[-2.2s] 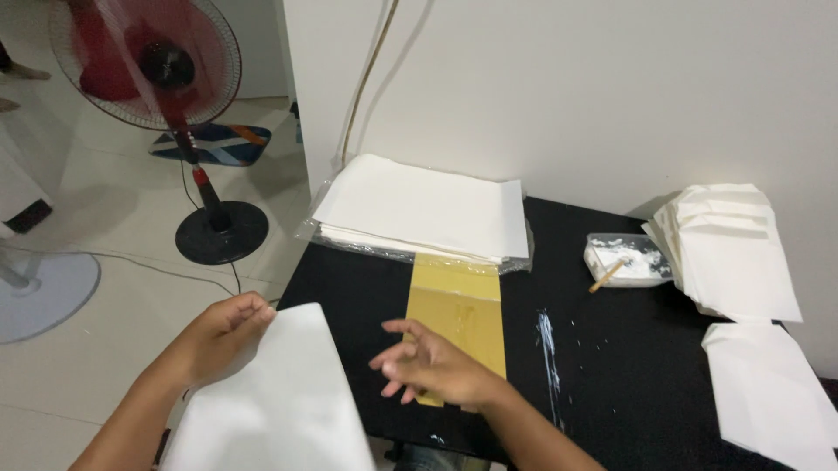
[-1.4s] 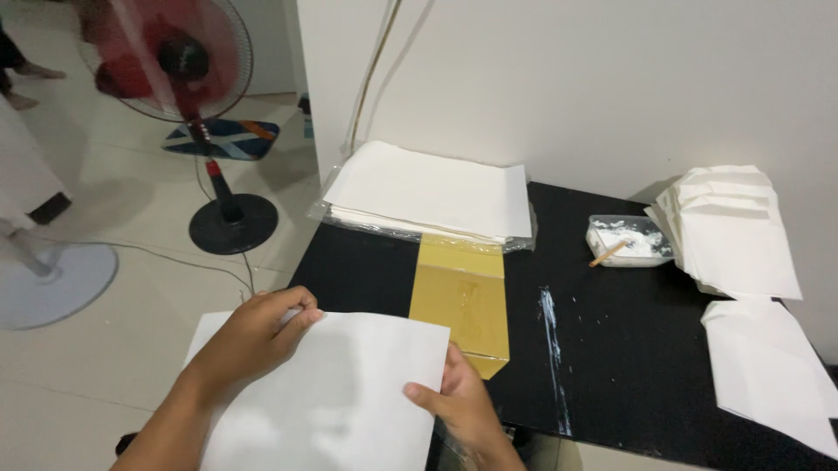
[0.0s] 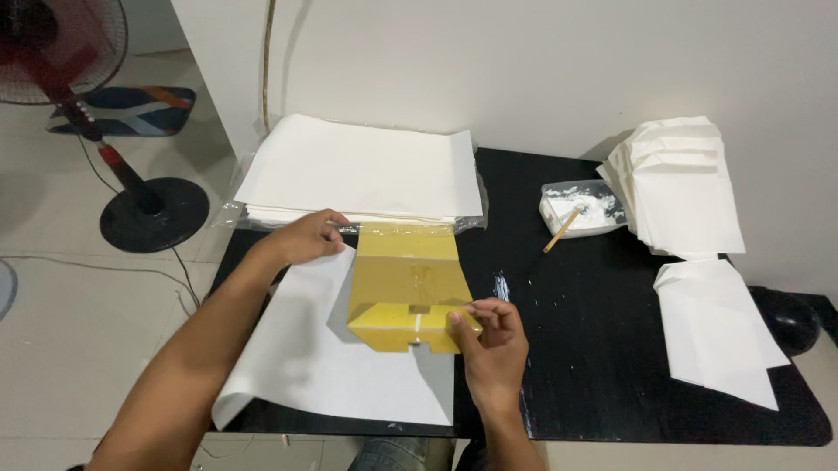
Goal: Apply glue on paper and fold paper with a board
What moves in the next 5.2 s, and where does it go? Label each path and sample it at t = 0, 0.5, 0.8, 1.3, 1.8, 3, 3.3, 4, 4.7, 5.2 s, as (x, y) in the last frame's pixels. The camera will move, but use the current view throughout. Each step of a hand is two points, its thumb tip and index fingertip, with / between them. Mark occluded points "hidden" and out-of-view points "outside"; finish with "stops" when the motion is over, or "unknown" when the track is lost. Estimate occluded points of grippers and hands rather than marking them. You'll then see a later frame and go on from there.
white paper sheet: (347, 343) (333, 343) (336, 337) (335, 343) (345, 334) (341, 341) (342, 343) (341, 337) (343, 333) (386, 380)
yellow folding board: (410, 290) (402, 304) (403, 308) (404, 306) (406, 302) (401, 296) stops
left hand: (341, 247)/(346, 228) (356, 250)/(353, 235) (325, 268)/(326, 236) (343, 321)/(322, 279) (346, 299)/(346, 263) (339, 310)/(342, 267) (342, 309)/(347, 267) (340, 306)/(346, 269) (317, 285)/(263, 247) (352, 250)/(337, 305)
right hand: (457, 318)/(476, 308) (445, 339)/(460, 333) (444, 345)/(461, 343) (443, 344)/(459, 342) (445, 329)/(460, 332) (436, 323)/(459, 340) (437, 321)/(459, 338) (434, 331)/(451, 340) (421, 368)/(443, 352) (427, 363)/(438, 349)

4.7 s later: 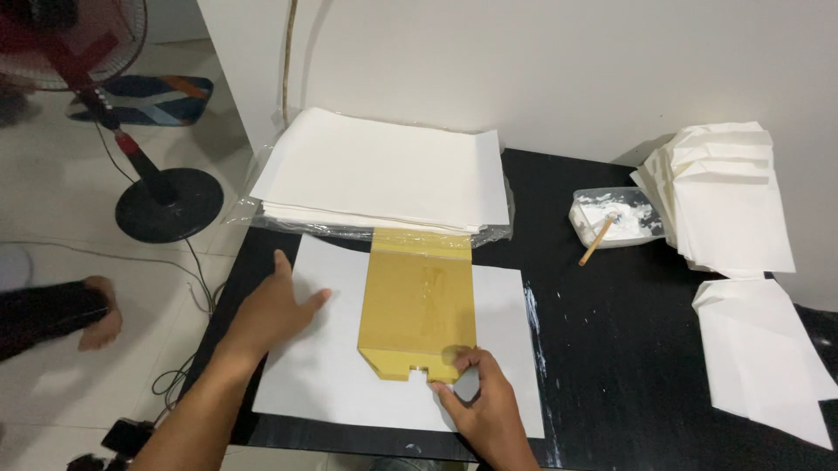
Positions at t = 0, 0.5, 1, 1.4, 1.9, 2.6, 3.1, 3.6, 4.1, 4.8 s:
white paper sheet: (354, 343) (398, 399) (413, 341) (412, 343) (412, 345) (414, 345) (409, 354) (413, 346) (418, 345) (425, 347)
yellow folding board: (419, 305) (420, 305) (447, 305) (448, 308) (448, 309) (447, 308) (450, 300) stops
left hand: (328, 292)/(274, 248) (368, 257)/(350, 315) (393, 306)/(381, 264) (392, 309)/(388, 263) (392, 308)/(387, 263) (404, 327)/(393, 264) (405, 336)/(395, 292) (381, 417)/(365, 352) (361, 449)/(360, 404) (388, 346)/(388, 304)
right hand: (436, 386)/(460, 370) (443, 382)/(455, 367) (442, 386)/(452, 370) (453, 380)/(448, 368) (455, 379)/(448, 373) (449, 392)/(444, 385) (422, 355)/(443, 356) (422, 351)/(440, 353) (428, 353)/(438, 357) (466, 423)/(509, 376)

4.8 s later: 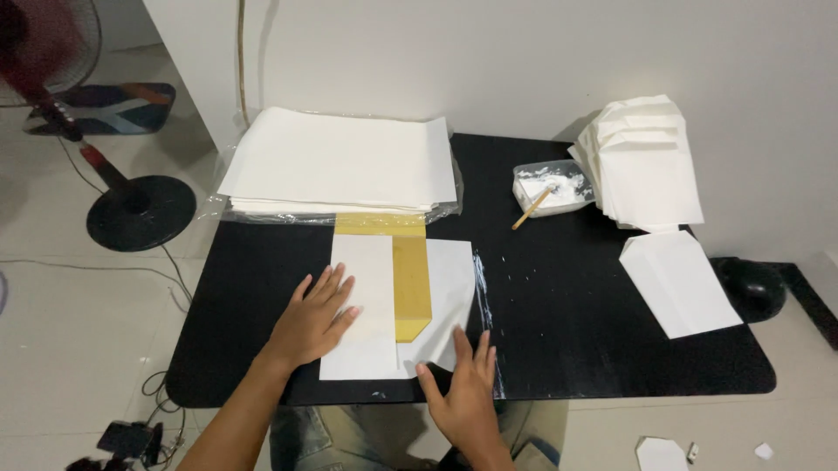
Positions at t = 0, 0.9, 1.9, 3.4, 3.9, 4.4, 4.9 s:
left hand: (354, 314)/(352, 279) (358, 315)/(353, 281) (372, 278)/(376, 250) (392, 298)/(385, 248) (388, 314)/(385, 244) (392, 279)/(390, 227) (415, 276)/(381, 223)
right hand: (422, 368)/(458, 328) (442, 301)/(481, 288) (395, 283)/(395, 289) (405, 296)/(409, 259) (417, 352)/(419, 308) (430, 390)/(439, 335) (482, 321)/(491, 286)

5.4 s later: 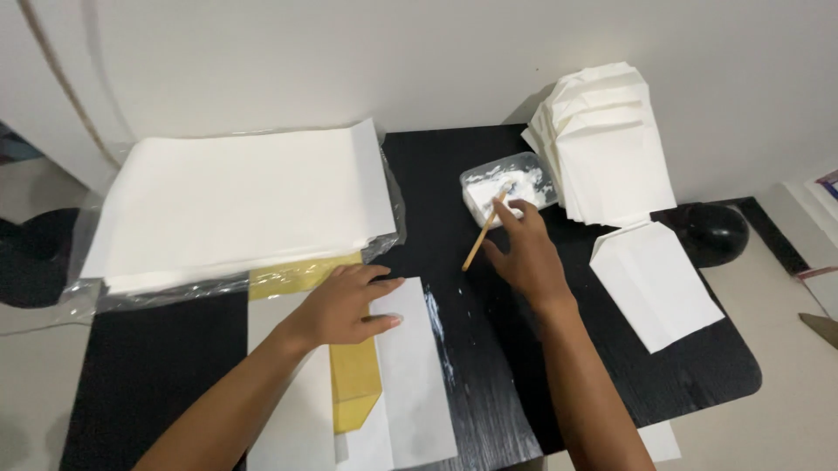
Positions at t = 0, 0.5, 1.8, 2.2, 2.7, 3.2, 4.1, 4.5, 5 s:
wooden glue brush: (483, 232) (587, 144) (503, 325) (477, 323) (496, 322) (495, 321) (487, 309) (473, 328) (481, 336)
left hand: (396, 323)/(398, 283) (398, 309)/(404, 272) (395, 321)/(401, 303) stops
right hand: (487, 245)/(495, 201) (563, 144)/(559, 148) (460, 314)/(456, 306) (438, 313)/(434, 304) (451, 314)/(445, 305) (447, 302)/(447, 303) (448, 311)/(439, 310) (446, 310)/(435, 308) (448, 317)/(437, 324)

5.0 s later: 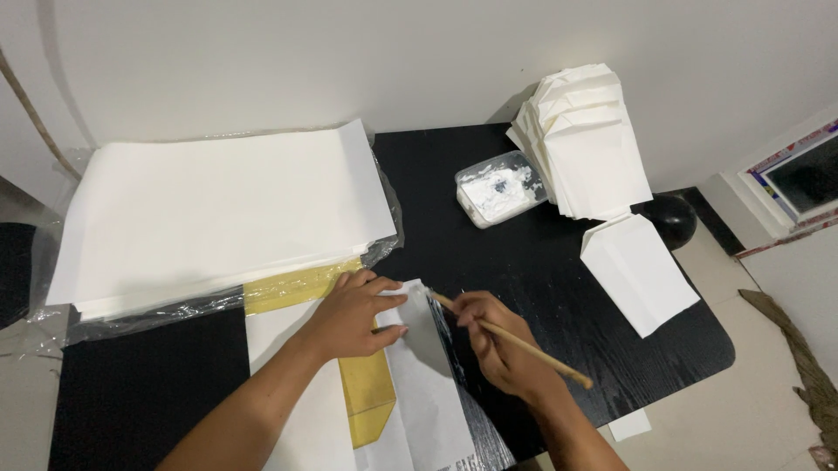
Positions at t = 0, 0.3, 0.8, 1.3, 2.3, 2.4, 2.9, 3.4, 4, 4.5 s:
wooden glue brush: (507, 336) (508, 334) (516, 334) (542, 324) (597, 196) (605, 209) (595, 257) (593, 213) (544, 388) (529, 366)
right hand: (473, 320)/(460, 327) (476, 329)/(467, 339) (482, 331)/(473, 344) (507, 335)/(496, 348) (571, 196)/(566, 194) (590, 202)/(584, 204) (569, 229)/(554, 224) (579, 197)/(566, 200) (499, 365)/(489, 358) (478, 348)/(472, 339)

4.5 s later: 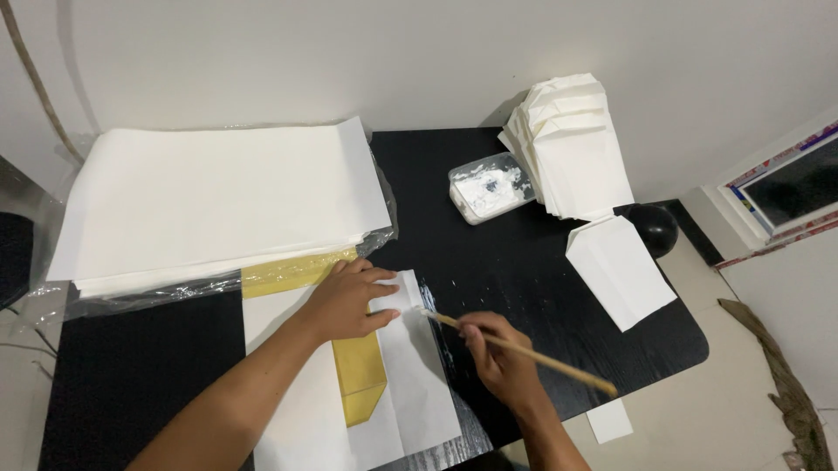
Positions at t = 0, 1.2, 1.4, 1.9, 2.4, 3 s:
wooden glue brush: (515, 348) (539, 375) (552, 370) (532, 368) (556, 389) (557, 403)
right hand: (468, 331)/(462, 323) (490, 372)/(480, 368) (503, 356)/(499, 343) (481, 364)/(475, 355) (493, 372)/(485, 353) (498, 412)/(497, 414)

